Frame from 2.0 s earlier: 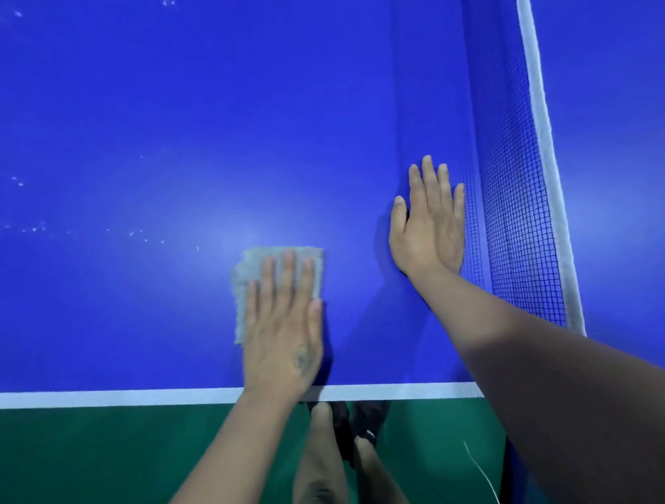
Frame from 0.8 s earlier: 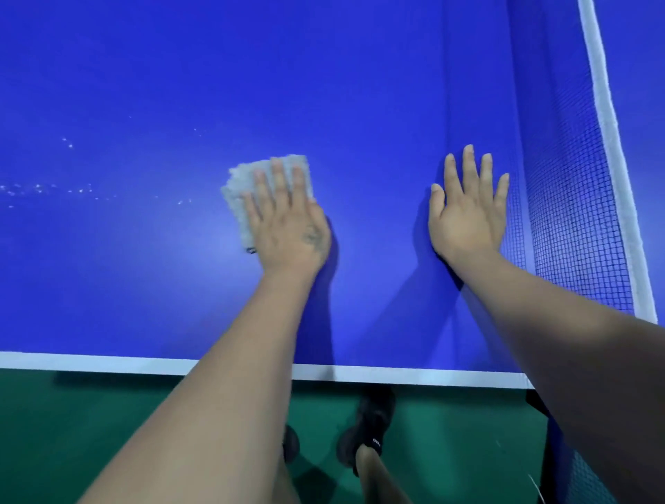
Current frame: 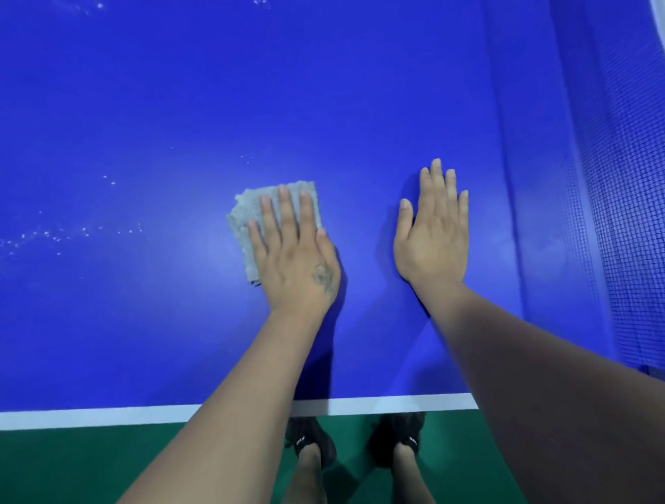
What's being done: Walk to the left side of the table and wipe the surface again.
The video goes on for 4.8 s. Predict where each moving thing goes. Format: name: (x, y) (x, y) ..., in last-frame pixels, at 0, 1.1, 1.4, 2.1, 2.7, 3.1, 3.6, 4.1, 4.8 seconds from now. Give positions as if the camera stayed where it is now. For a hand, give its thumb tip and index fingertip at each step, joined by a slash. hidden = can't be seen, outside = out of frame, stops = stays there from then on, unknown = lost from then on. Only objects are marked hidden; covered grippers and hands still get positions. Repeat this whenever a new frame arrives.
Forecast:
light blue-gray cleaning cloth: (277, 229) (348, 184) (259, 184) (280, 189) (325, 106) (255, 77) (305, 79) (255, 20) (252, 17)
left hand: (314, 232)/(292, 194) (377, 201)/(380, 163) (290, 191)/(286, 157) (309, 197)/(302, 161) (355, 114)/(349, 81) (296, 77)/(264, 51) (337, 95)/(328, 57) (278, 16)/outside (285, 11)/outside
right hand: (412, 200)/(433, 170) (412, 203)/(427, 174) (413, 203)/(427, 175) (409, 169)/(427, 149) (382, 71)/(404, 41) stops

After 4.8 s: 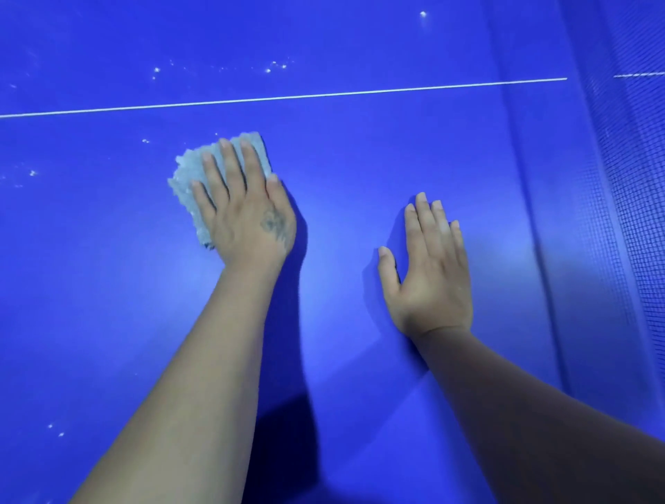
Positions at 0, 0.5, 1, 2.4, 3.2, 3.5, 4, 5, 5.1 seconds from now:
light blue-gray cleaning cloth: (226, 187) (352, 171) (241, 131) (209, 210) (225, 192) (110, 260) (219, 269) (192, 424) (145, 441)
left hand: (267, 180)/(238, 147) (385, 190)/(388, 157) (285, 122)/(257, 91) (243, 214)/(234, 178) (256, 205)/(258, 169) (149, 255)/(134, 216) (255, 281)/(250, 238) (229, 436)/(221, 383) (187, 442)/(174, 390)
right hand: (392, 247)/(418, 206) (406, 247)/(421, 205) (404, 246)/(419, 204) (297, 217)/(311, 178) (303, 217)/(312, 178) (299, 217)/(312, 178) (296, 220)/(309, 180) (308, 380)/(320, 328) (307, 379)/(321, 327)

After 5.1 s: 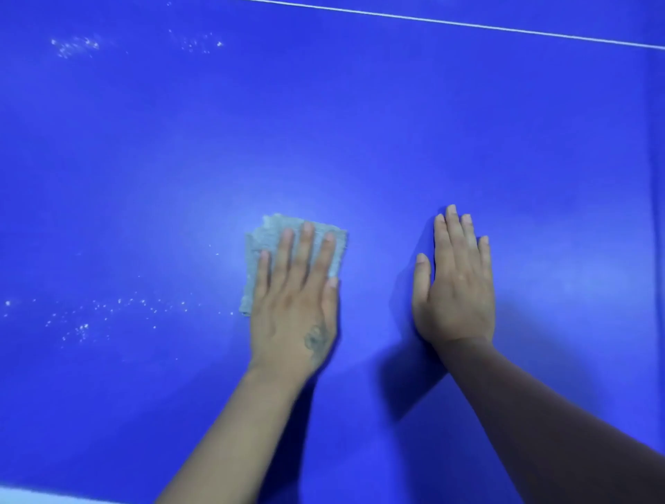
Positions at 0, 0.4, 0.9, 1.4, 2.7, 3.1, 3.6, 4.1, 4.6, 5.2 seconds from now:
light blue-gray cleaning cloth: (293, 268) (305, 179) (291, 327) (332, 257) (233, 330) (316, 382) (230, 352) (272, 482) (261, 419) (102, 414)
left hand: (327, 278)/(321, 235) (343, 179)/(328, 145) (326, 335)/(315, 290) (369, 263)/(357, 222) (272, 327)/(248, 285) (352, 400)/(348, 350) (271, 356)/(253, 311) outside/(308, 449) (301, 432)/(288, 378) (152, 407)/(124, 361)
right hand: (431, 256)/(450, 216) (433, 254)/(451, 217) (433, 254)/(449, 217) (431, 256)/(449, 217) (405, 326)/(425, 284) (392, 375)/(411, 333) (392, 376)/(412, 334) (388, 378)/(409, 336) (382, 381)/(405, 339) (267, 365)/(301, 318)

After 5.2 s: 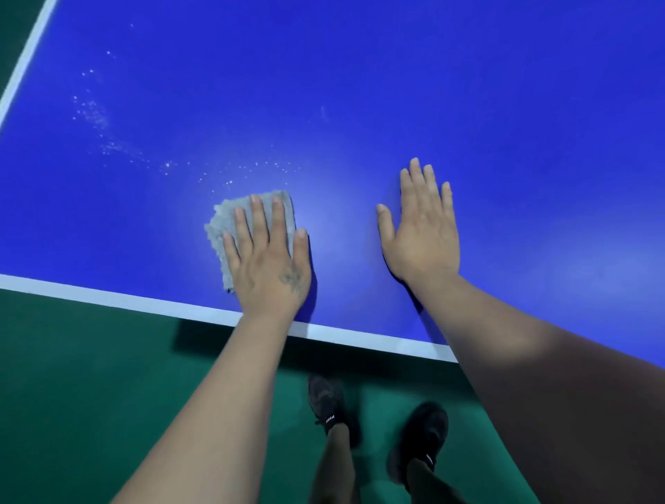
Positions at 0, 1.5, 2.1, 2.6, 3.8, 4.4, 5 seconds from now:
light blue-gray cleaning cloth: (253, 240) (288, 224) (342, 148) (267, 170) (323, 133) (285, 85) (347, 72)
left hand: (295, 233)/(267, 203) (316, 234)/(309, 197) (369, 153)/(365, 127) (294, 171)/(286, 142) (353, 137)/(341, 107) (313, 84)/(298, 59) (375, 86)/(368, 52)
right hand: (387, 204)/(414, 170) (392, 204)/(411, 171) (395, 202)/(412, 170) (415, 120)/(431, 105) (415, 88)/(425, 63) stops

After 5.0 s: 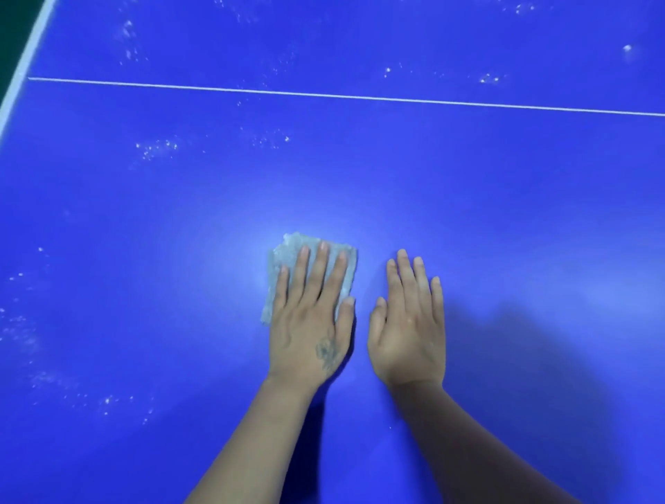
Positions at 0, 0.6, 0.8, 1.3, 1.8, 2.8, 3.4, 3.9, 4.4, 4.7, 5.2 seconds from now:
light blue-gray cleaning cloth: (310, 282) (282, 223) (263, 255) (286, 191) (220, 190) (281, 140) (292, 168) (290, 127) (186, 226) (161, 149) (274, 168)
left hand: (341, 297)/(333, 255) (324, 234)/(308, 196) (296, 276)/(291, 234) (324, 200)/(311, 164) (260, 193)/(227, 165) (308, 140)/(292, 113) (312, 181)/(314, 148) (314, 131)/(302, 99) (209, 228)/(200, 195) (186, 144)/(167, 121) (293, 186)/(294, 149)
right hand: (390, 299)/(401, 262) (373, 239)/(393, 208) (368, 228)/(393, 197) (367, 230)/(392, 198) (368, 228)/(394, 198) (369, 230)/(393, 199) (368, 229)/(393, 198) (365, 229)/(390, 197) (316, 227)/(347, 199) stops

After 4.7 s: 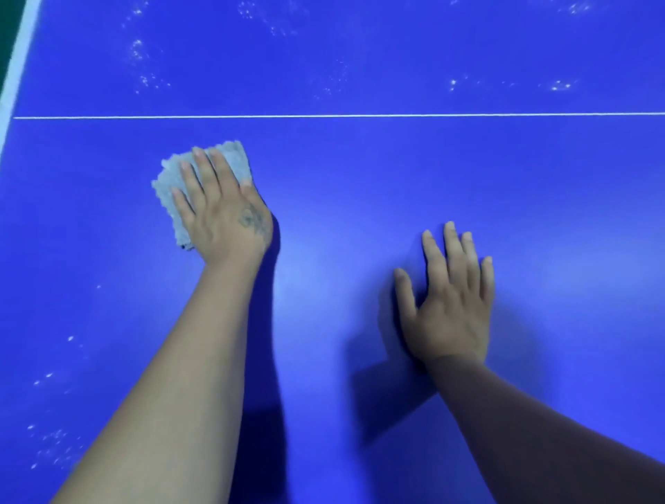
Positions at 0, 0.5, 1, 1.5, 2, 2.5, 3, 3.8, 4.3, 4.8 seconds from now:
light blue-gray cleaning cloth: (207, 192) (351, 205) (268, 156) (312, 247) (308, 154) (221, 277) (320, 280) (291, 379) (194, 389) (275, 455)
left hand: (239, 185)/(208, 158) (378, 224)/(372, 181) (301, 152)/(277, 121) (338, 265)/(336, 221) (341, 160)/(324, 125) (257, 280)/(238, 241) (357, 297)/(348, 255) (329, 400)/(320, 347) (233, 373)/(203, 332) (314, 474)/(312, 417)
right hand: (405, 270)/(436, 234) (405, 270)/(434, 234) (406, 270)/(434, 235) (419, 272)/(433, 233) (417, 272)/(431, 233) (418, 271)/(434, 233) (418, 273)/(435, 235) (358, 421)/(385, 367) (362, 422)/(384, 369) (369, 421)/(383, 365)

